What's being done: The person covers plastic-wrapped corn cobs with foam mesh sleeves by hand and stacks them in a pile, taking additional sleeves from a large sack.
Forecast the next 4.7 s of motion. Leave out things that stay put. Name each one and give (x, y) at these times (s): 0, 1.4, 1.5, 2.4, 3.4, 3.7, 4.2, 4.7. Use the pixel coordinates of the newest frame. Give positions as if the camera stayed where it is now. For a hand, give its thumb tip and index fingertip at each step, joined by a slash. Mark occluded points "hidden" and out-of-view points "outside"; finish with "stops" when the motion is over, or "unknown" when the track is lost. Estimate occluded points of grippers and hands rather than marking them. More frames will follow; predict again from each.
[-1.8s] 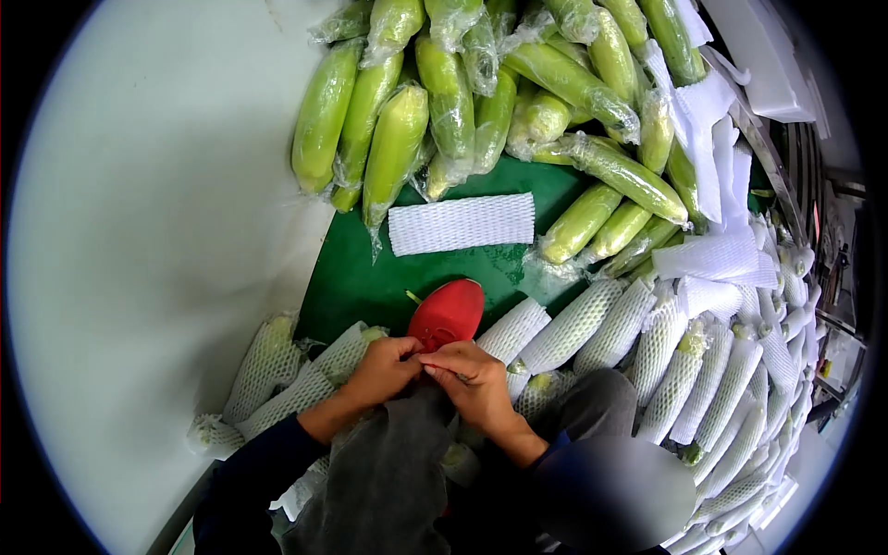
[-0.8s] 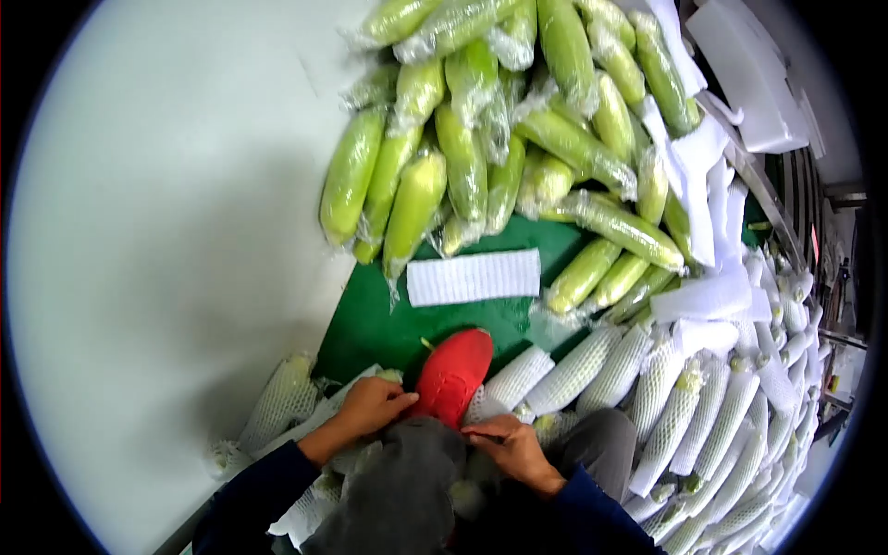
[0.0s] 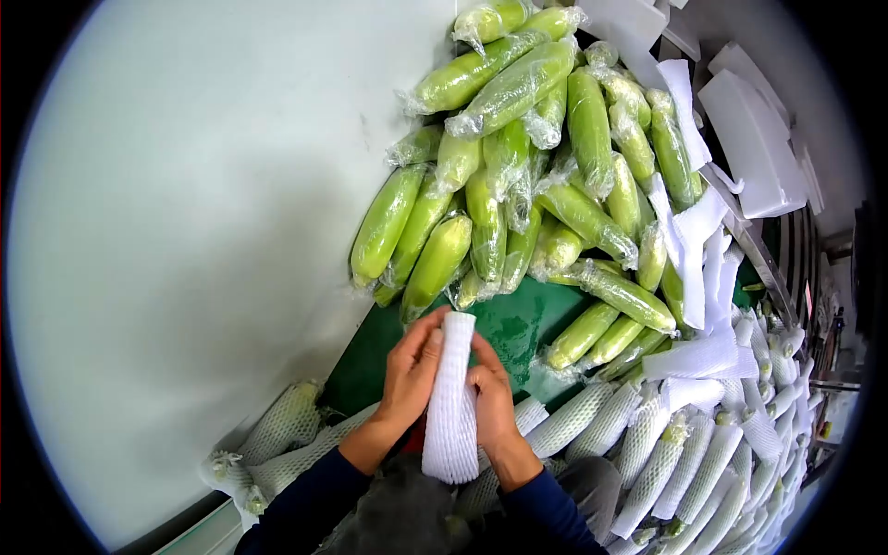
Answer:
white foam mesh sleeve: (452, 397) (373, 349) (390, 342) (367, 355) stops
plastic-wrapped corn cob: (437, 265) (378, 340) (389, 354) (376, 369) stops
white foam mesh sleeve: (690, 358) (690, 358) (690, 358) (710, 353) (422, 392) (400, 306) (389, 391) (408, 388)
plastic-wrapped corn cob: (487, 230) (487, 230) (487, 230) (487, 230) (487, 230) (418, 337) (413, 402) (418, 402)
left hand: (437, 331)/(447, 322) (359, 313)/(376, 310) (369, 325)/(383, 322) (444, 383)/(445, 368) (405, 323)/(427, 332) (409, 289)/(400, 283) (394, 351)/(405, 353) (395, 373)/(406, 372)
right hand: (466, 366)/(465, 330) (410, 286)/(407, 315) (410, 304)/(408, 320) (658, 369)/(658, 351) (446, 334)/(435, 344) (443, 263)/(445, 263) (443, 344)/(427, 363) (447, 359)/(448, 362)

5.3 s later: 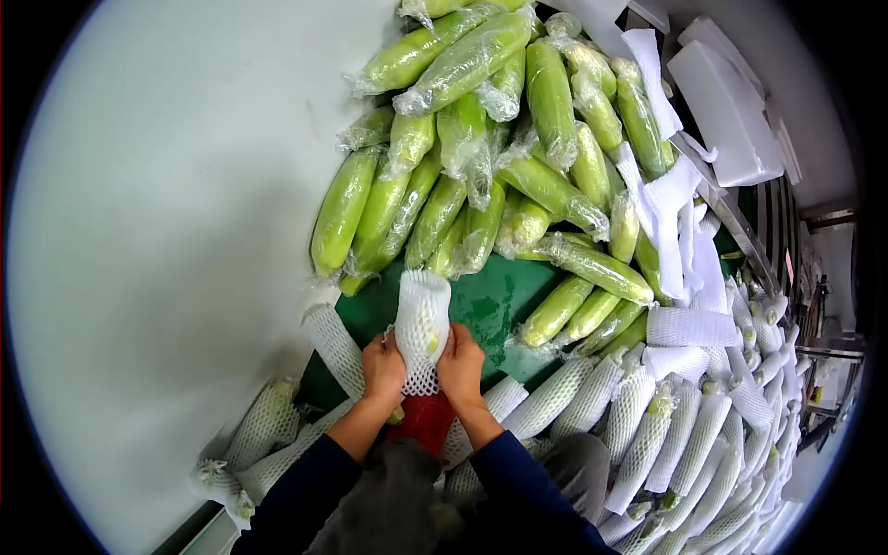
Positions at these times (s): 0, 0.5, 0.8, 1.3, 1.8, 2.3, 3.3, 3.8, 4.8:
white foam mesh sleeve: (340, 354) (340, 354) (338, 362) (357, 363) stops
white foam mesh sleeve: (422, 330) (412, 334) (297, 375) (310, 324) (319, 325) (307, 338) stops
plastic-wrapped corn cob: (422, 340) (407, 339) (294, 368) (310, 324) (319, 325) (308, 336) stops
white foam mesh sleeve: (692, 327) (692, 327) (692, 327) (692, 327) (696, 330) (533, 389) (549, 370) (619, 280) (558, 289)
plastic-wrapped corn cob: (599, 269) (599, 269) (599, 269) (599, 269) (599, 269) (599, 269) (599, 269) (599, 269) (572, 284)
left hand: (394, 330)/(405, 332) (394, 380)/(366, 327) (290, 399)/(283, 375) (312, 370)/(277, 327) (330, 356)/(315, 325) (520, 341)/(524, 306) (546, 287)/(558, 317) (631, 282)/(627, 284) (540, 278)/(545, 276)
right hand: (452, 327)/(447, 324) (400, 382)/(392, 362) (349, 394)/(363, 355) (348, 376)/(357, 363) (682, 348)/(685, 318) (563, 359)/(548, 340) (583, 332)/(564, 351) (637, 323)/(617, 315) (609, 263)/(584, 273)

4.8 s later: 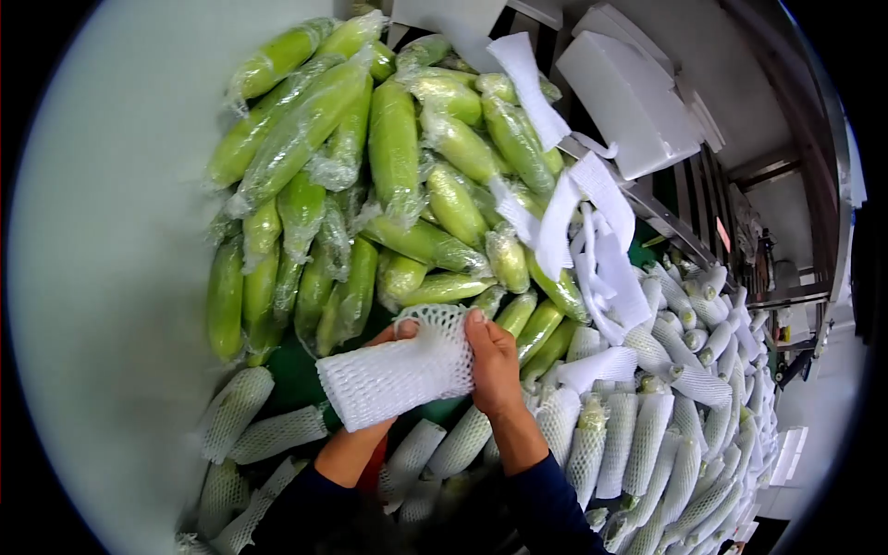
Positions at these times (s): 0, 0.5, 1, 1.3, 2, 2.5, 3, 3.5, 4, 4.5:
white foam mesh sleeve: (398, 369) (358, 382) (264, 489) (264, 489) (264, 489) hidden hidden hidden hidden hidden
plastic-wrapped corn cob: (433, 347) (370, 377) (265, 486) (265, 486) (265, 486) hidden hidden hidden hidden hidden
white foam mesh sleeve: (559, 222) (559, 222) (559, 222) (564, 238) (434, 434) (384, 424) (302, 382) (325, 259) (362, 451) (344, 422)
plastic-wrapped corn cob: (304, 130) (304, 130) (304, 130) (304, 130) (304, 130) (304, 130) (304, 130) (274, 186) (340, 441) (348, 432)
left hand: (417, 333)/(424, 328) (367, 353)/(384, 346) (274, 398)/(278, 383) (374, 388)/(378, 381) (428, 381)/(430, 367) (381, 361)/(389, 356) (228, 280)/(272, 281) (189, 209)/(231, 222) (303, 400)/(323, 412) (303, 394)/(323, 412)
right hand: (481, 311)/(455, 326) (407, 334)/(400, 344) (406, 383)/(413, 347) (579, 278)/(575, 265) (453, 364)/(440, 348) (421, 336)/(399, 360) (300, 271)/(285, 278) (271, 161)/(274, 177) (362, 418)/(352, 433) (355, 387)/(347, 411)

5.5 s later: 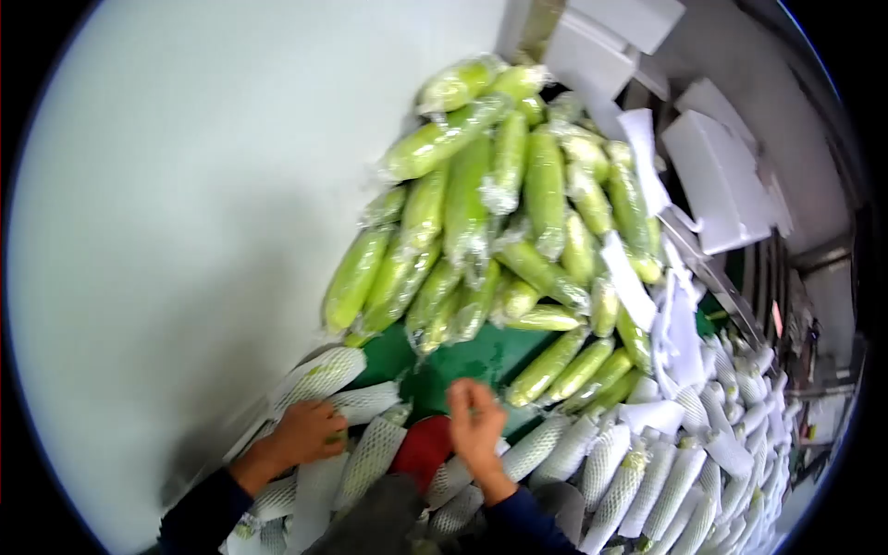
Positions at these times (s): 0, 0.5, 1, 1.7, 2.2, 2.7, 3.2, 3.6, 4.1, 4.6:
white foam mesh sleeve: (629, 280) (619, 281) (516, 427) (511, 429) (572, 357) (507, 464) (418, 417) (441, 415) (376, 418) (306, 410)
plastic-wrapped corn cob: (604, 305) (604, 305) (604, 305) (604, 305) (578, 338) (521, 416) (430, 409) (445, 422) (369, 424) (312, 411)
left hand: (343, 436)/(332, 427) (488, 401)/(488, 394) (533, 385)/(529, 369) (533, 369)/(543, 384) (551, 316)/(543, 327) (493, 386)/(484, 408) (416, 365)/(419, 380) (425, 357)/(427, 371) (434, 388)/(423, 383) (353, 406)/(346, 376)
right hand: (461, 389)/(461, 385) (627, 312)/(624, 305) (506, 410)/(495, 407) (542, 404)/(527, 411) (595, 325)/(592, 323) (530, 414)/(500, 414) (460, 387)/(448, 406) (466, 378)/(456, 398) (431, 395)/(431, 373) (645, 365)/(665, 354)

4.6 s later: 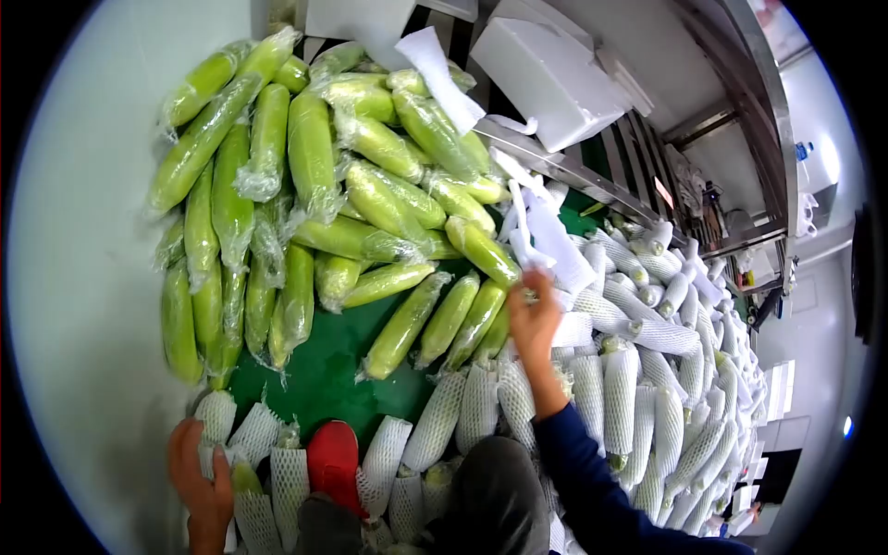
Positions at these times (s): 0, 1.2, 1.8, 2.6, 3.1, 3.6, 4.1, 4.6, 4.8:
white foam mesh sleeve: (208, 469) (214, 493) stops
plastic-wrapped corn cob: (208, 469) (214, 493) stops
white foam mesh sleeve: (558, 250) (395, 461) (405, 441) (390, 350) (293, 431) (311, 384) (191, 464) (188, 487) (189, 490)
plastic-wrapped corn cob: (404, 326) (404, 326) (404, 326) (325, 384) (282, 432) (314, 377) (193, 455) (188, 478) (189, 485)
left hand: (224, 451)/(203, 425) (376, 404)/(375, 394) (353, 397)/(378, 400) (353, 352)/(347, 349) (240, 407)/(253, 409) (267, 381)/(270, 382) (205, 511)/(170, 476) (211, 536)/(194, 536) (187, 386)/(145, 357)
right hand: (507, 292)/(526, 271) (396, 393)/(378, 392) (407, 377)/(398, 387) (390, 338)/(388, 335) (283, 388)/(286, 401) (318, 384)/(315, 375) (238, 494)/(229, 484) (442, 291)/(462, 284) (433, 298)/(435, 296)

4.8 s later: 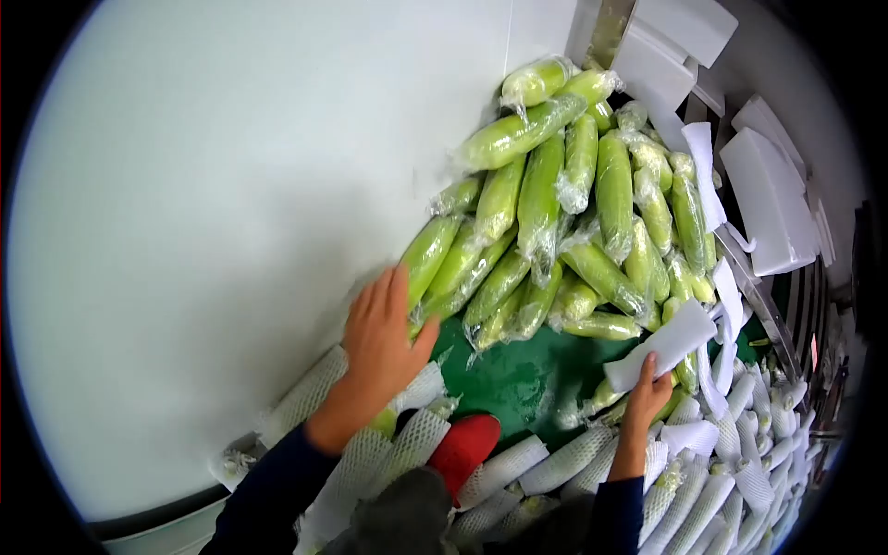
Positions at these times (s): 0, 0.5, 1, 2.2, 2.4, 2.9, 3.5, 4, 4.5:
white foam mesh sleeve: (662, 345) (565, 437) (522, 460) (491, 301) (520, 379) (455, 446) (285, 466) (291, 470) (291, 470)
plastic-wrapped corn cob: (520, 133) (520, 133) (520, 133) (482, 299) (510, 380) (466, 426) (283, 466) (289, 472) (289, 472)
plastic-wrapped corn cob: (536, 301) (536, 301) (536, 301) (536, 301) (536, 301) (536, 301) (518, 407) (523, 393) (530, 404)
left hand: (425, 321)/(398, 273) (513, 341)/(473, 301) (536, 409)/(534, 389) (485, 284)/(489, 287) (500, 341)/(508, 349) (485, 372)/(501, 366) (350, 455)/(343, 416) outside outside
right hand: (645, 358)/(642, 357) (552, 451)/(546, 429) (514, 446)/(494, 450) (520, 295)/(516, 311) (540, 366)/(522, 372) (500, 400)/(492, 387) (537, 407)/(528, 401) (551, 395)/(541, 390) (513, 416)/(502, 415)

